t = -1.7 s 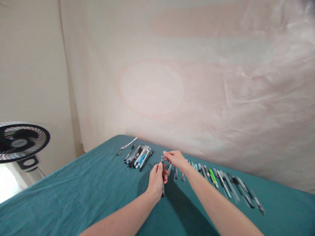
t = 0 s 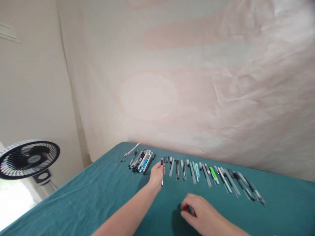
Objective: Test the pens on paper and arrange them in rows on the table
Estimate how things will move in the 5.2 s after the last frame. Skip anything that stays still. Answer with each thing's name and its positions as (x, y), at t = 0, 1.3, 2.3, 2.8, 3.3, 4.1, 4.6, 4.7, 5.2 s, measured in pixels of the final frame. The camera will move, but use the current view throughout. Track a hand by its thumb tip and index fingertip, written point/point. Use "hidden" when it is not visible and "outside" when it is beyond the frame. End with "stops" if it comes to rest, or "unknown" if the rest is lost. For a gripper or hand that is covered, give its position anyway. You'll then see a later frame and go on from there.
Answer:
clear pen with black grip: (162, 172) (163, 165) stops
black pen: (150, 164) (153, 160) (168, 206) (158, 203) (158, 202) (150, 199) (147, 188) stops
left hand: (163, 162)/(165, 163) (156, 157)/(154, 156) (174, 186)/(174, 192) (165, 187)/(164, 193) (166, 187)/(162, 200) (164, 187)/(162, 188) (158, 184)/(156, 184) (158, 183)/(156, 184) (158, 181)/(154, 184)
right hand: (185, 212)/(183, 211) (196, 227)/(189, 225) (185, 202)/(184, 209) (166, 176)/(165, 183) (168, 177)/(165, 186) (166, 180)/(166, 182) (169, 178)/(167, 182) stops

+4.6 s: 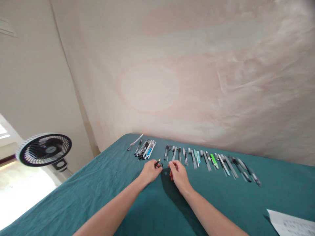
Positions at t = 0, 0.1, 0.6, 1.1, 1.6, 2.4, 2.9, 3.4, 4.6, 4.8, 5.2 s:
black pen: (152, 171) (151, 170) (151, 170) (162, 174) (164, 180) (166, 180) (165, 181) (164, 181) (151, 170) (147, 170) (149, 171)
left hand: (161, 168)/(160, 168) (161, 167)/(159, 168) (161, 166)/(158, 168) (171, 167)/(171, 172) (173, 166)/(174, 176) (172, 165)/(174, 173) (172, 166)/(174, 173) (171, 167)/(175, 171) (164, 165)/(162, 169) (158, 170)/(157, 172) (155, 171)/(156, 173)
right hand: (171, 162)/(169, 166) (171, 163)/(169, 166) (173, 162)/(170, 165) (174, 161)/(172, 167) (174, 161)/(170, 165) (174, 160)/(172, 165) (173, 161)/(174, 167) (176, 160)/(172, 161) (168, 166)/(165, 162) (167, 170)/(164, 168) (167, 175)/(161, 173)

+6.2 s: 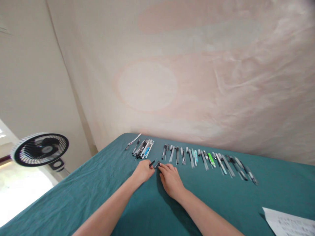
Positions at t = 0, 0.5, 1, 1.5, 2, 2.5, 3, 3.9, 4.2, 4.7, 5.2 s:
black pen: (146, 170) (146, 170) (151, 171) (137, 170) (130, 175) (148, 173) (156, 176) (153, 178) stops
black ink refill: hidden hidden (161, 165) (164, 160) (160, 176) (151, 179) (151, 179) (151, 179) (151, 179) (151, 179) hidden
white translucent pen: hidden hidden hidden hidden hidden hidden hidden (145, 152) (144, 152) (155, 157) (167, 169)
left hand: (152, 170)/(152, 170) (153, 170)/(152, 170) (161, 163)/(163, 172) (151, 168)/(151, 173) (147, 170)/(139, 174) (158, 163)/(153, 171) (153, 158)/(155, 156) (151, 161)/(149, 163) (149, 161)/(147, 160) (152, 160)/(154, 161) (171, 166)/(173, 169)
right hand: (162, 174)/(158, 168) (160, 175)/(157, 168) (167, 161)/(163, 162) (176, 155)/(174, 156) (166, 160)/(166, 165) (162, 165)/(161, 169) (161, 169)/(164, 164) (162, 171)/(161, 170) (162, 171)/(161, 171) (166, 163)/(166, 165) (179, 150)/(174, 151)

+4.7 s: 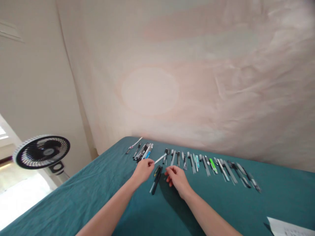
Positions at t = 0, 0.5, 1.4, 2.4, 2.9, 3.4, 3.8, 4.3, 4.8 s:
white translucent pen: (157, 161) (169, 174) (161, 192) (156, 179) (156, 180) (156, 180) (159, 181) (162, 185) (162, 186)
clear pen cap: hidden (176, 161) (171, 164) (166, 173) stops
left hand: (153, 165)/(155, 165) (173, 172)/(174, 175) (167, 170)/(170, 177) (158, 162)/(161, 164) (159, 162)/(162, 165) (159, 162)/(162, 165) (163, 165)/(165, 166) (168, 167)/(169, 173) (169, 168)/(170, 174)
right hand: (168, 168)/(167, 170) (180, 156)/(175, 156) (173, 163)/(171, 167) (168, 176)/(167, 173) (169, 175)/(167, 172) (169, 174)/(166, 171) (169, 165)/(168, 168) stops

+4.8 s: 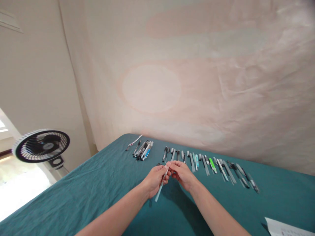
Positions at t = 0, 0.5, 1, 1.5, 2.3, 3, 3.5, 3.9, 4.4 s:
white translucent pen: (162, 184) (162, 184) (161, 183) (161, 184) (157, 175) (158, 176) (161, 184) (155, 176) (162, 179)
thin ink refill: hidden hidden hidden hidden hidden (166, 163) (174, 162) (173, 177) (165, 179)
left hand: (169, 166)/(170, 172) (169, 165)/(170, 172) (169, 165)/(170, 173) (169, 166)/(170, 172) (162, 159)/(164, 161) (164, 161)/(166, 164) (171, 169)/(172, 174) (165, 162)/(165, 167) (164, 162)/(164, 166)
right hand: (169, 163)/(169, 168) (170, 163)/(168, 165) (170, 163)/(167, 165) (170, 162)/(169, 166) (166, 176)/(166, 176) (169, 162)/(167, 168) (182, 153)/(180, 156) (177, 159)/(178, 164) (170, 167)/(170, 171)

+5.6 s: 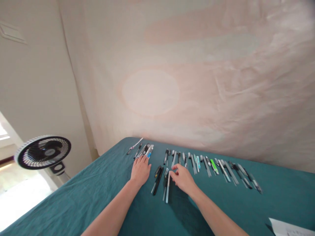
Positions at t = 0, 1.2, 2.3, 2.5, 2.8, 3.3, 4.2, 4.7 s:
white translucent pen: (168, 187) (175, 182) stops
gray translucent pen: (145, 153) (172, 165) (176, 208) (175, 209) (175, 209) stops
left hand: (150, 164)/(150, 158) (169, 169)/(170, 166) (182, 183)/(183, 191) stops
right hand: (172, 172)/(172, 171) (189, 154)/(184, 156) (178, 178)/(181, 184) (178, 180)/(180, 186) (178, 179)/(181, 185) (179, 179)/(180, 185) (178, 177)/(181, 184) (178, 176)/(181, 184)

